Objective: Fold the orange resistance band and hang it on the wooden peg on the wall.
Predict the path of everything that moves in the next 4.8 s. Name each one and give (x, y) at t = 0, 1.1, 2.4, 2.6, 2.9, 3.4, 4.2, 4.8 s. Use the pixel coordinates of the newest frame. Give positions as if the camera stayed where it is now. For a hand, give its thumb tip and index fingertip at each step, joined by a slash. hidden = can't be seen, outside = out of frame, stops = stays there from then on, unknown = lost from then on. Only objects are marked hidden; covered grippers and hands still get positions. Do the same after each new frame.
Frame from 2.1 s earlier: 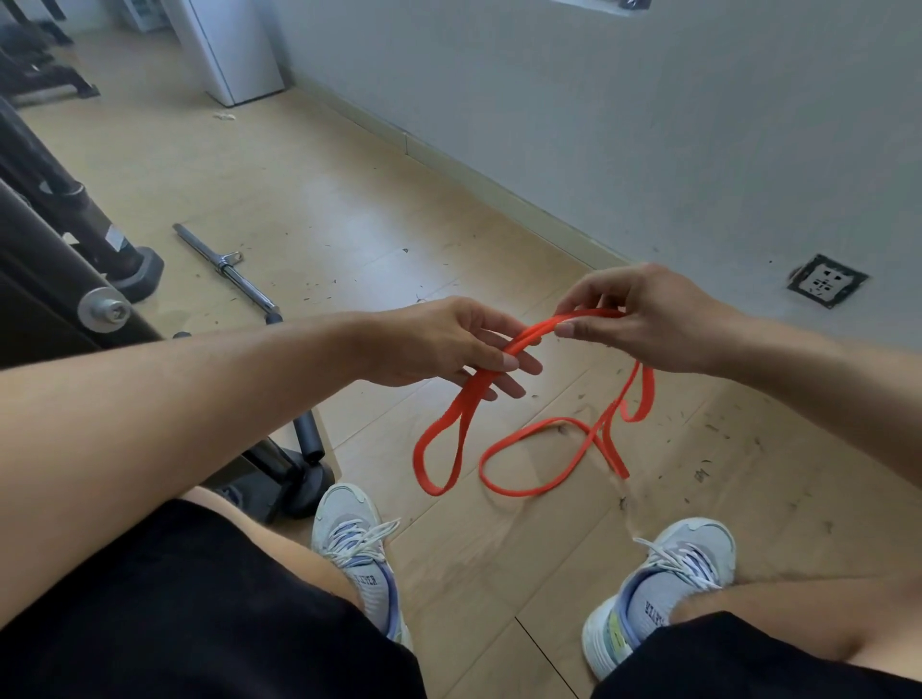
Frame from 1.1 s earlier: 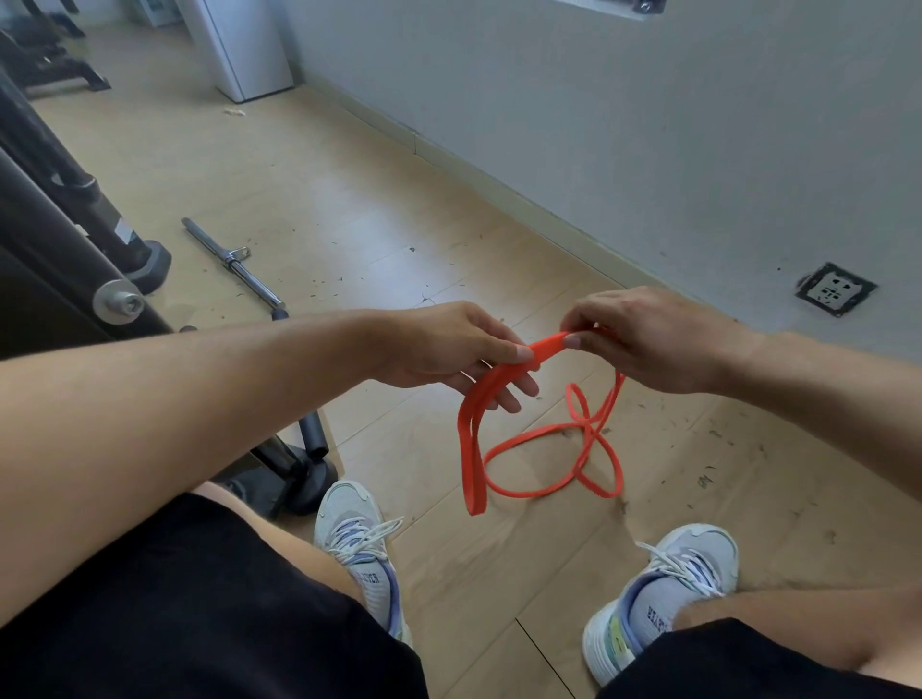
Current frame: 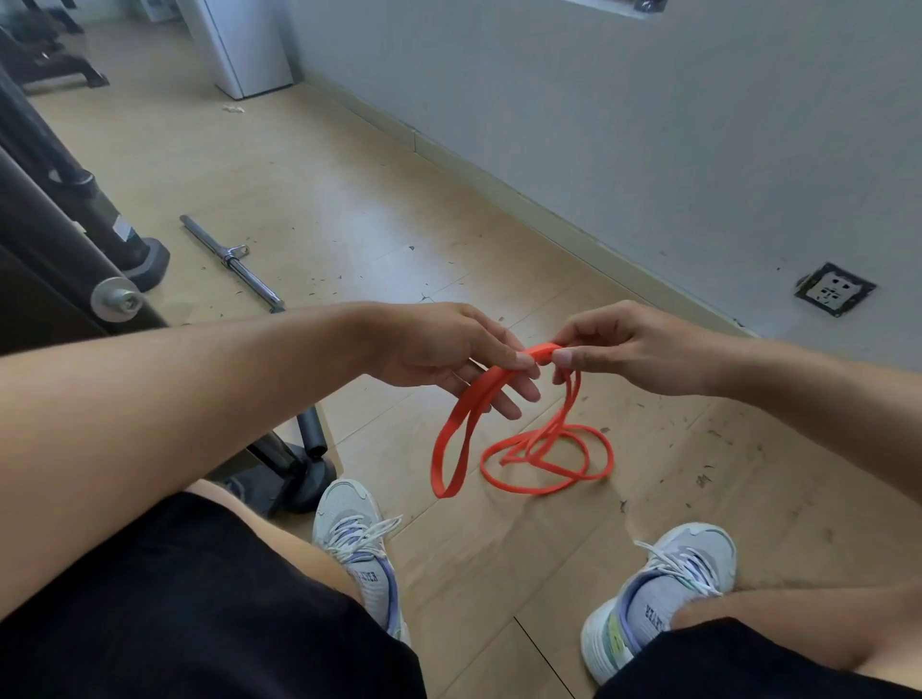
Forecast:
orange resistance band: (543, 353) (556, 397) (545, 343) (544, 339) (541, 337) (537, 353) (536, 340) (533, 339)
left hand: (523, 362)/(533, 377) (536, 391)/(539, 403) (514, 384)/(518, 364) (510, 374)/(519, 357) (509, 364)/(518, 349) (523, 372)/(531, 359) (518, 362)/(526, 346) (514, 361)/(527, 341)
right hand: (553, 354)/(542, 365) (568, 401)/(583, 393) (560, 355)/(565, 348) (560, 362)/(562, 345) (565, 345)/(559, 342) (562, 327)/(571, 319) (549, 359)/(546, 348) (546, 345)/(547, 346)

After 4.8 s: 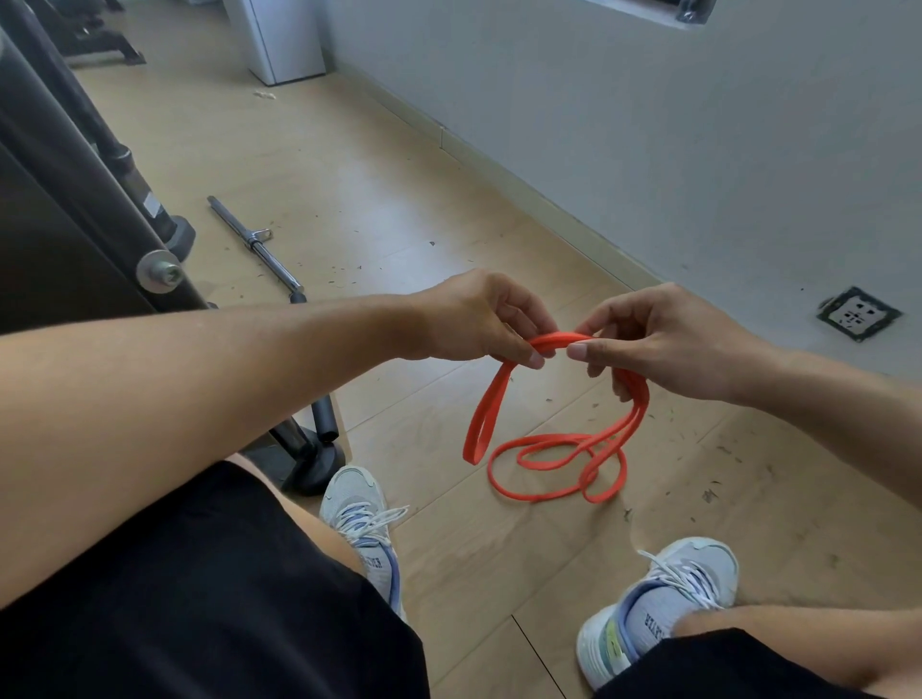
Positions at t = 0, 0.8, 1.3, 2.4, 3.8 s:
orange resistance band: (559, 340) (559, 345) (565, 353) (561, 302) (575, 249)
left hand: (538, 361)/(551, 342) (545, 355)/(545, 346) (548, 375)/(546, 345) (526, 299)/(537, 291) (509, 185)/(510, 187)
right hand: (572, 346)/(572, 348) (567, 354)/(566, 343) (575, 372)/(581, 347) (579, 344)/(576, 326) (591, 319)/(588, 311)

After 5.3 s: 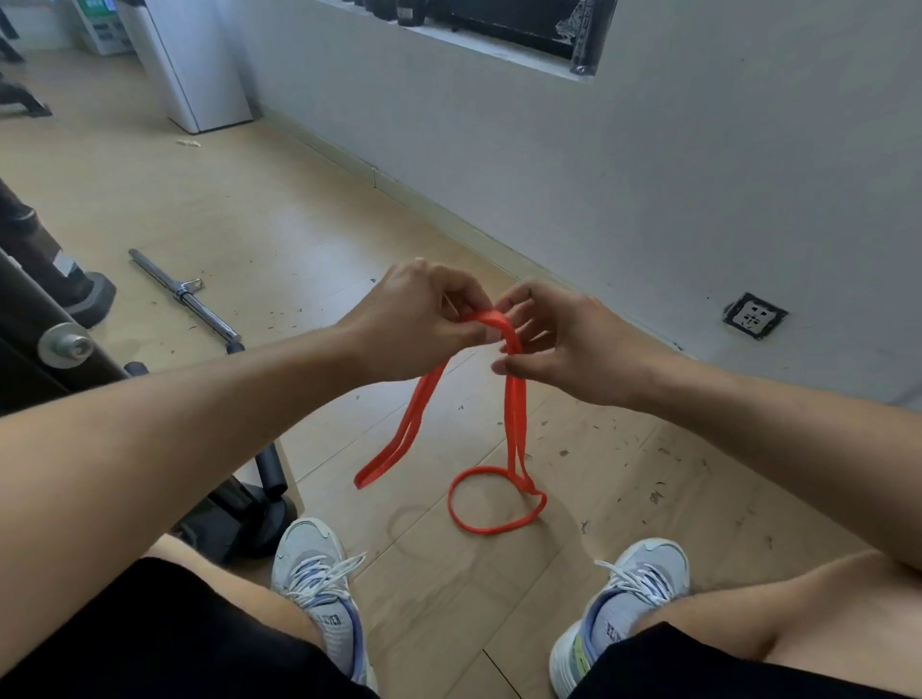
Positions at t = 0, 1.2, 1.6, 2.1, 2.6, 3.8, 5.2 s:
orange resistance band: (500, 323) (508, 265) (515, 262) (512, 256) (514, 234) (526, 342) (499, 378)
left hand: (501, 324)/(495, 318) (496, 271)/(485, 271) (521, 273)/(515, 265) (506, 260)/(496, 259) (514, 237)/(494, 223) (386, 205)/(382, 212) (491, 399)/(487, 389)
right hand: (497, 364)/(497, 321) (523, 300)/(517, 283) (518, 279)/(534, 235) (517, 304)/(511, 291) (517, 316)/(514, 304) (517, 392)/(520, 387) (514, 399)/(497, 372)

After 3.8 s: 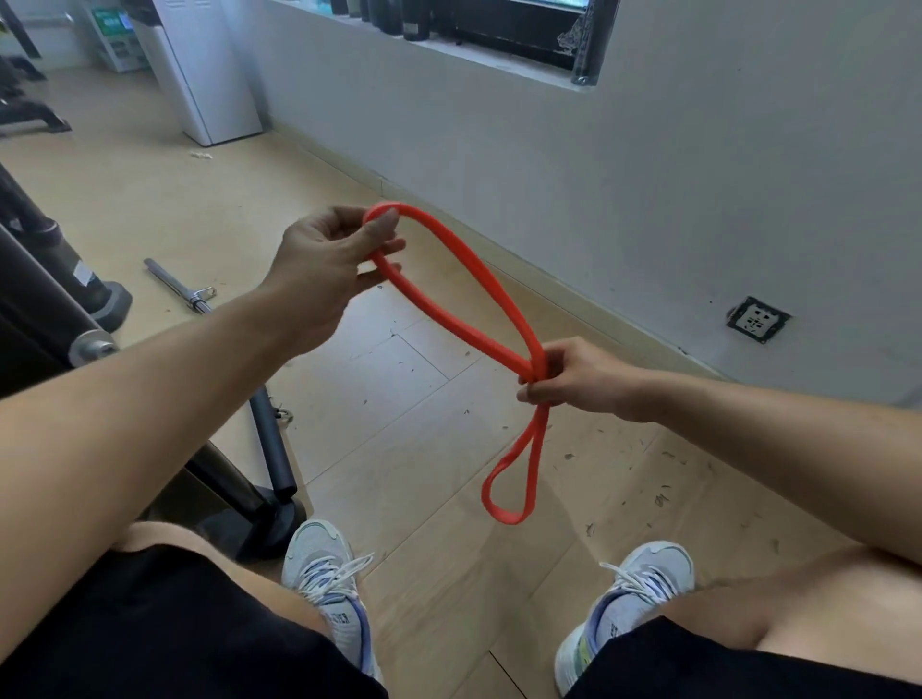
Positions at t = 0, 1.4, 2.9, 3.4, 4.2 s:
orange resistance band: (527, 346) (501, 381) (495, 370) (492, 334) (512, 290)
left hand: (393, 216)/(388, 223) (494, 401)/(490, 391) (497, 351)/(491, 350) (493, 357)/(489, 348) (570, 346)/(555, 309)
right hand: (520, 395)/(522, 390) (516, 401)/(499, 375) (499, 388)/(487, 390) (514, 344)/(504, 344) (535, 284)/(525, 270)

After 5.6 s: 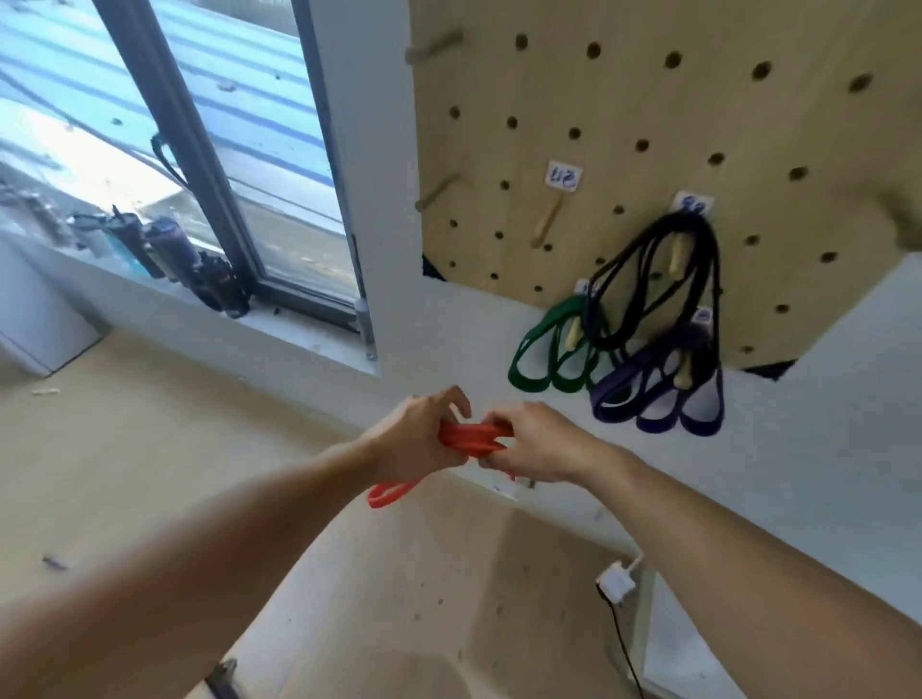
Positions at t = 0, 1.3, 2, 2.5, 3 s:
orange resistance band: (473, 437) (551, 200) (551, 202) (552, 207) (555, 197)
left hand: (465, 455)/(467, 420) (529, 220)/(536, 205) (538, 223)/(546, 183) (534, 224)/(550, 187) (542, 210)/(546, 184)
right hand: (479, 462)/(477, 444) (557, 223)/(555, 192) (550, 231)/(562, 190) (551, 237)/(564, 193) (552, 233)/(575, 184)

